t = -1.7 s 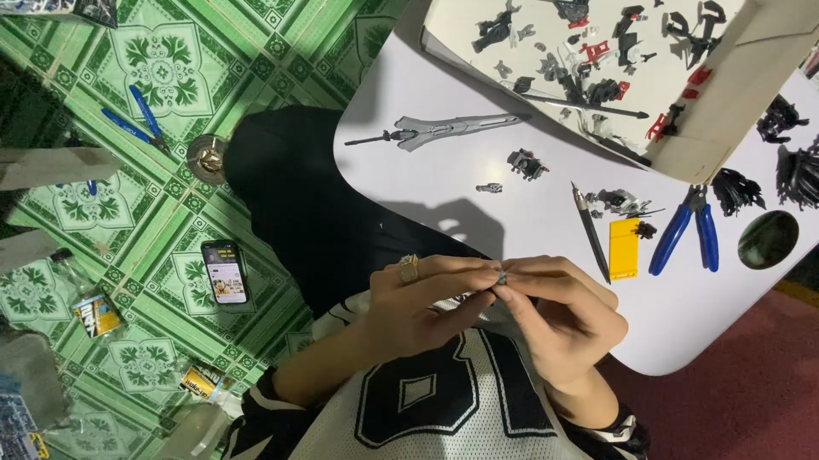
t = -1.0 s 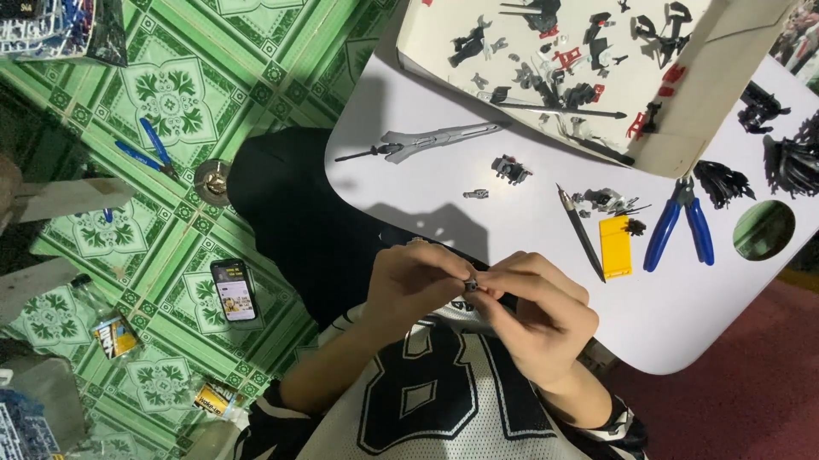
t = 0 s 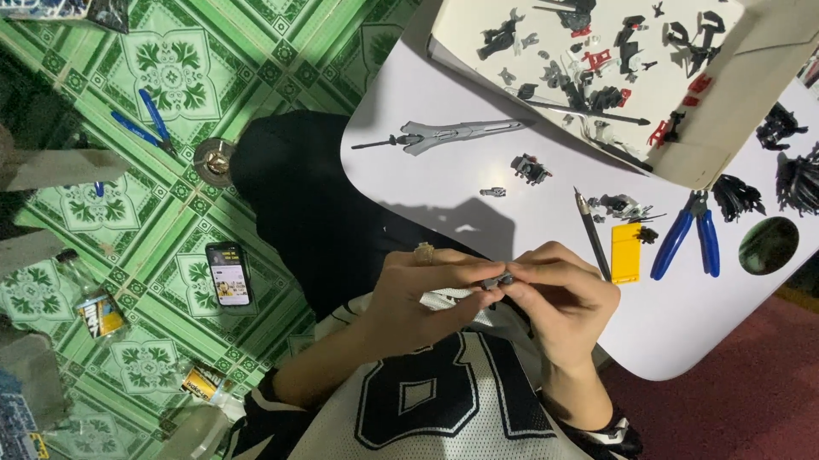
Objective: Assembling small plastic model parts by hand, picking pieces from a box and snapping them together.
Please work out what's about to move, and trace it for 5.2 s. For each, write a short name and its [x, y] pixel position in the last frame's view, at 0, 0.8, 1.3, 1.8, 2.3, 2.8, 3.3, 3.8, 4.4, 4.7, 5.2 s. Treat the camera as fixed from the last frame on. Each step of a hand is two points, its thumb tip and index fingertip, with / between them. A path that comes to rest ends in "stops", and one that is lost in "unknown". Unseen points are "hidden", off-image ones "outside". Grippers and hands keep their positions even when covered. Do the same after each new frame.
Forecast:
left hand: [491, 295]/[501, 270] [494, 301]/[501, 285] [491, 288]/[507, 278] [488, 292]/[499, 279] [494, 293]/[505, 278] [495, 291]/[512, 278] [493, 290]/[499, 278] [487, 292]/[492, 280] [483, 295]/[486, 288] [485, 290]/[492, 280] [488, 292]/[492, 278]
right hand: [503, 282]/[511, 271] [512, 298]/[519, 291] [514, 293]/[518, 292] [512, 295]/[523, 283] [514, 292]/[521, 278] [512, 285]/[515, 282] [514, 281]/[515, 281] [509, 282]/[510, 283] [515, 295]/[509, 297] [510, 280]/[502, 283] [513, 286]/[508, 287]

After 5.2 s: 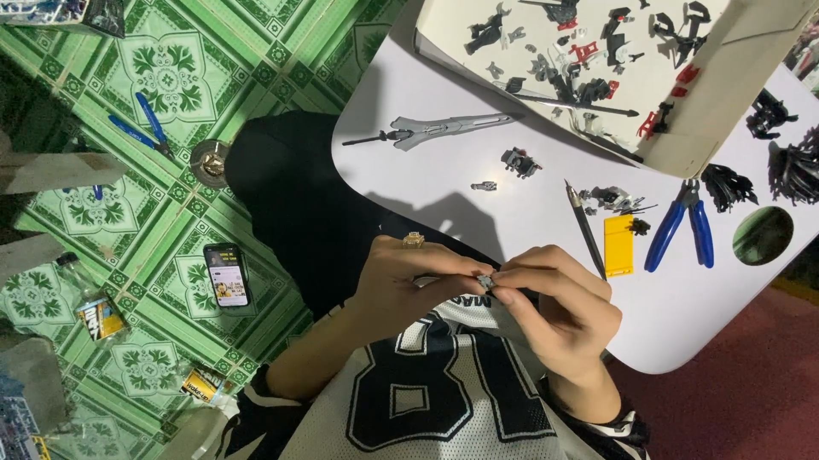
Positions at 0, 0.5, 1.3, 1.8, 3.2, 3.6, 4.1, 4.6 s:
small gray model subassembly: [486, 282] [488, 283] [489, 247] [491, 270] [480, 270] [477, 265] [470, 259] [477, 246]
left hand: [478, 287]/[482, 273] [477, 287]/[478, 277] [479, 255]/[493, 230] [487, 282]/[488, 251] [475, 279]/[477, 260] [486, 277]/[487, 257] [472, 268]/[476, 252] [462, 251]/[469, 241]
right hand: [502, 281]/[497, 282] [499, 279]/[498, 281] [499, 261]/[503, 257] [502, 275]/[509, 273] [499, 276]/[502, 277] [495, 274]/[493, 276] [491, 276]/[500, 267] [499, 258]/[490, 250]

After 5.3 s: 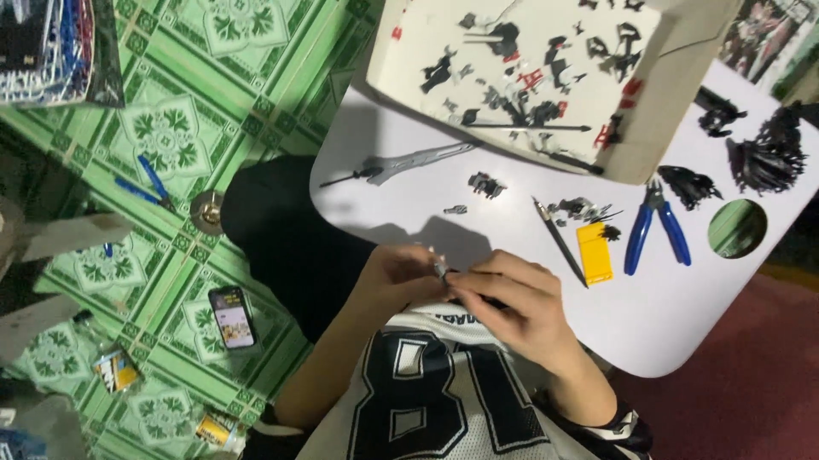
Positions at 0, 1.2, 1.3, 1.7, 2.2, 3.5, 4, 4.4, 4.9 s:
small gray model subassembly: [440, 268] [423, 209] [422, 210] [418, 204] [415, 210] [414, 207] [414, 210] [417, 218] [456, 261]
tiny gray armor piece: hidden hidden hidden hidden hidden hidden hidden [540, 148] [479, 257]
left hand: [442, 288]/[435, 283] [423, 226]/[423, 207] [422, 225]/[423, 207] [415, 220]/[415, 200] [414, 222]/[411, 200] [412, 222]/[416, 202] [414, 222]/[417, 205] [408, 224]/[415, 211] [448, 278]/[450, 254]
right hand: [459, 285]/[454, 284] [605, 122]/[605, 107] [596, 121]/[595, 107] [530, 121]/[522, 105] [505, 123]/[500, 109] [560, 144]/[548, 127] [560, 130]/[551, 112] [551, 161]/[542, 141] [495, 269]/[483, 254]

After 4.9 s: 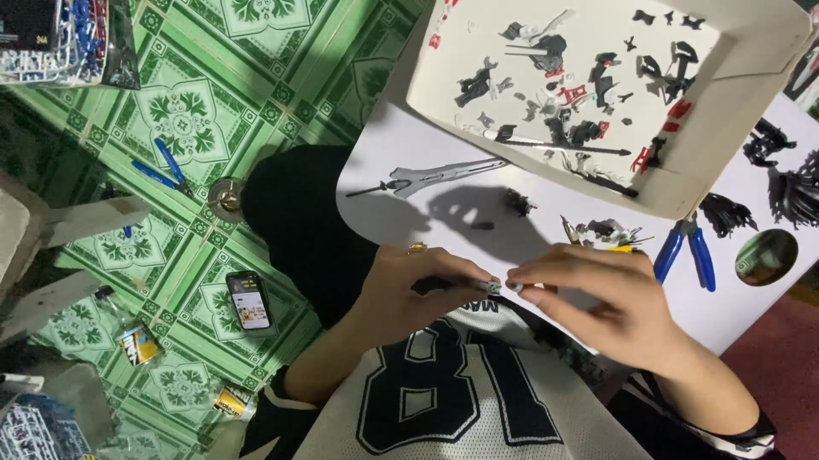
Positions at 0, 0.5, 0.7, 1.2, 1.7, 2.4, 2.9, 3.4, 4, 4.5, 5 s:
small gray model subassembly: [490, 286] [485, 306] [484, 300] [491, 274] [512, 259] [478, 218] [479, 215] [476, 221] [474, 221] [473, 237] [486, 270]
tiny gray armor piece: [513, 285] [497, 310] [495, 305] hidden hidden hidden hidden hidden hidden hidden hidden
tiny gray connector piece: hidden hidden hidden hidden hidden hidden hidden hidden [538, 121] [554, 173] [516, 274]
left hand: [480, 301]/[484, 280] [484, 323]/[486, 303] [479, 304]/[483, 293] [490, 283]/[490, 275] [504, 266]/[513, 256] [469, 228]/[478, 216] [471, 227]/[477, 211] [468, 233]/[472, 220] [470, 228]/[475, 217] [470, 237]/[475, 228] [481, 280]/[481, 264]
right hand: [529, 298]/[518, 283] [513, 324]/[501, 305] [511, 307]/[494, 308] [594, 225]/[595, 228] [637, 138]/[636, 106] [604, 94]/[584, 76] [589, 102]/[568, 76] [529, 86]/[512, 50] [561, 115]/[556, 113] [565, 184]/[549, 174] [531, 285]/[523, 270]

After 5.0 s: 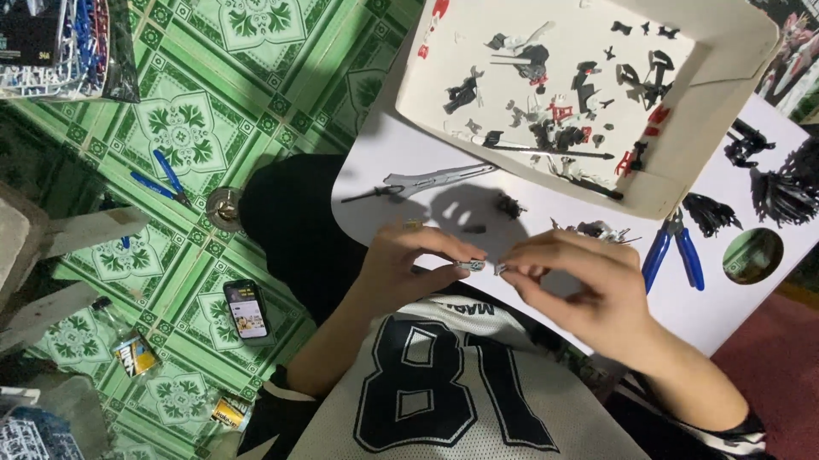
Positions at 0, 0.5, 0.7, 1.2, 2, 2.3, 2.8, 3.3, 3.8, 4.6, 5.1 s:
small gray model subassembly: [471, 266] [479, 283] [480, 283] [480, 279] [482, 288] [482, 283] [456, 230] [442, 214] [438, 210] [441, 216] [442, 216]
tiny gray connector piece: [499, 268] [490, 282] [492, 283] [493, 277] [491, 286] [492, 282] [529, 207] hidden hidden hidden hidden
long black plastic spear: [553, 151] [553, 151] [553, 151] [553, 151] [553, 151] [553, 151] [553, 151] [553, 151] hidden hidden [559, 93]
left hand: [467, 275]/[466, 260] [482, 290]/[480, 278] [483, 290]/[481, 278] [478, 283]/[476, 271] [480, 293]/[477, 284] [480, 287]/[481, 275] [454, 232]/[454, 225] [443, 215]/[443, 207] [442, 212]/[441, 203] [435, 225]/[438, 205] [438, 225]/[441, 208]
right hand: [514, 278]/[506, 263] [505, 287]/[495, 278] [507, 284]/[496, 283] [507, 282]/[498, 279] [504, 292]/[501, 284] [501, 287]/[496, 281] [549, 218]/[552, 218] [570, 117]/[559, 97] [563, 150]/[561, 104] [625, 114]/[612, 82] [617, 121]/[603, 92]

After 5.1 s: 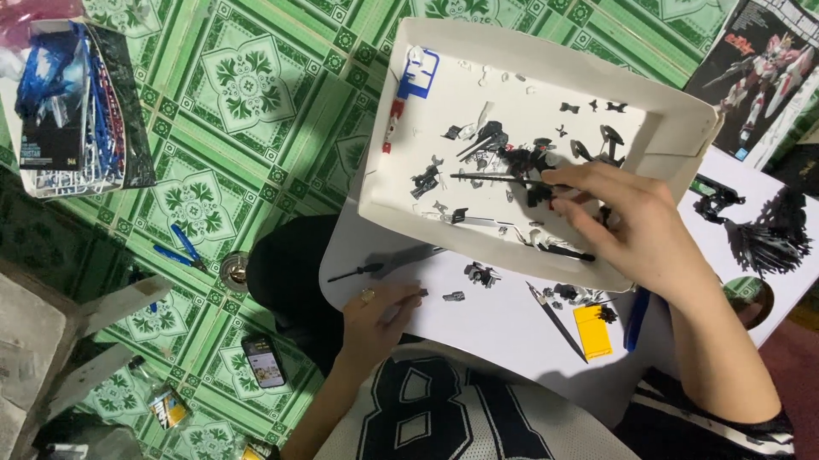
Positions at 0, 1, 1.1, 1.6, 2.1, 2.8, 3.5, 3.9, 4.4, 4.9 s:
small gray model subassembly: [420, 293] [417, 292] [416, 294] [408, 304] [409, 302] [430, 290] [451, 278] stops
tiny white model piece: hidden hidden hidden hidden [396, 189] [474, 347] [482, 347] [482, 336] [467, 335] [514, 379]
small black spiky model part: [607, 313] [607, 313] [607, 313] [607, 313] [607, 313] [607, 313] [607, 313] [613, 307] [622, 299] [541, 372]
left hand: [417, 301]/[417, 287] [414, 300]/[412, 289] [413, 301]/[410, 291] [403, 310]/[405, 302] [401, 309]/[404, 305] [440, 362]/[440, 341] [480, 355]/[481, 346] [477, 345]/[488, 331] [463, 345]/[465, 326] [509, 382]/[515, 371]
right hand: [568, 213]/[552, 185] [546, 241]/[541, 230] [535, 230]/[533, 215] [402, 153]/[402, 157] [414, 198]/[406, 193] [490, 347]/[480, 351] [642, 324]/[649, 309] [611, 285]/[628, 268] [625, 312]/[632, 290] [550, 387]/[542, 367]

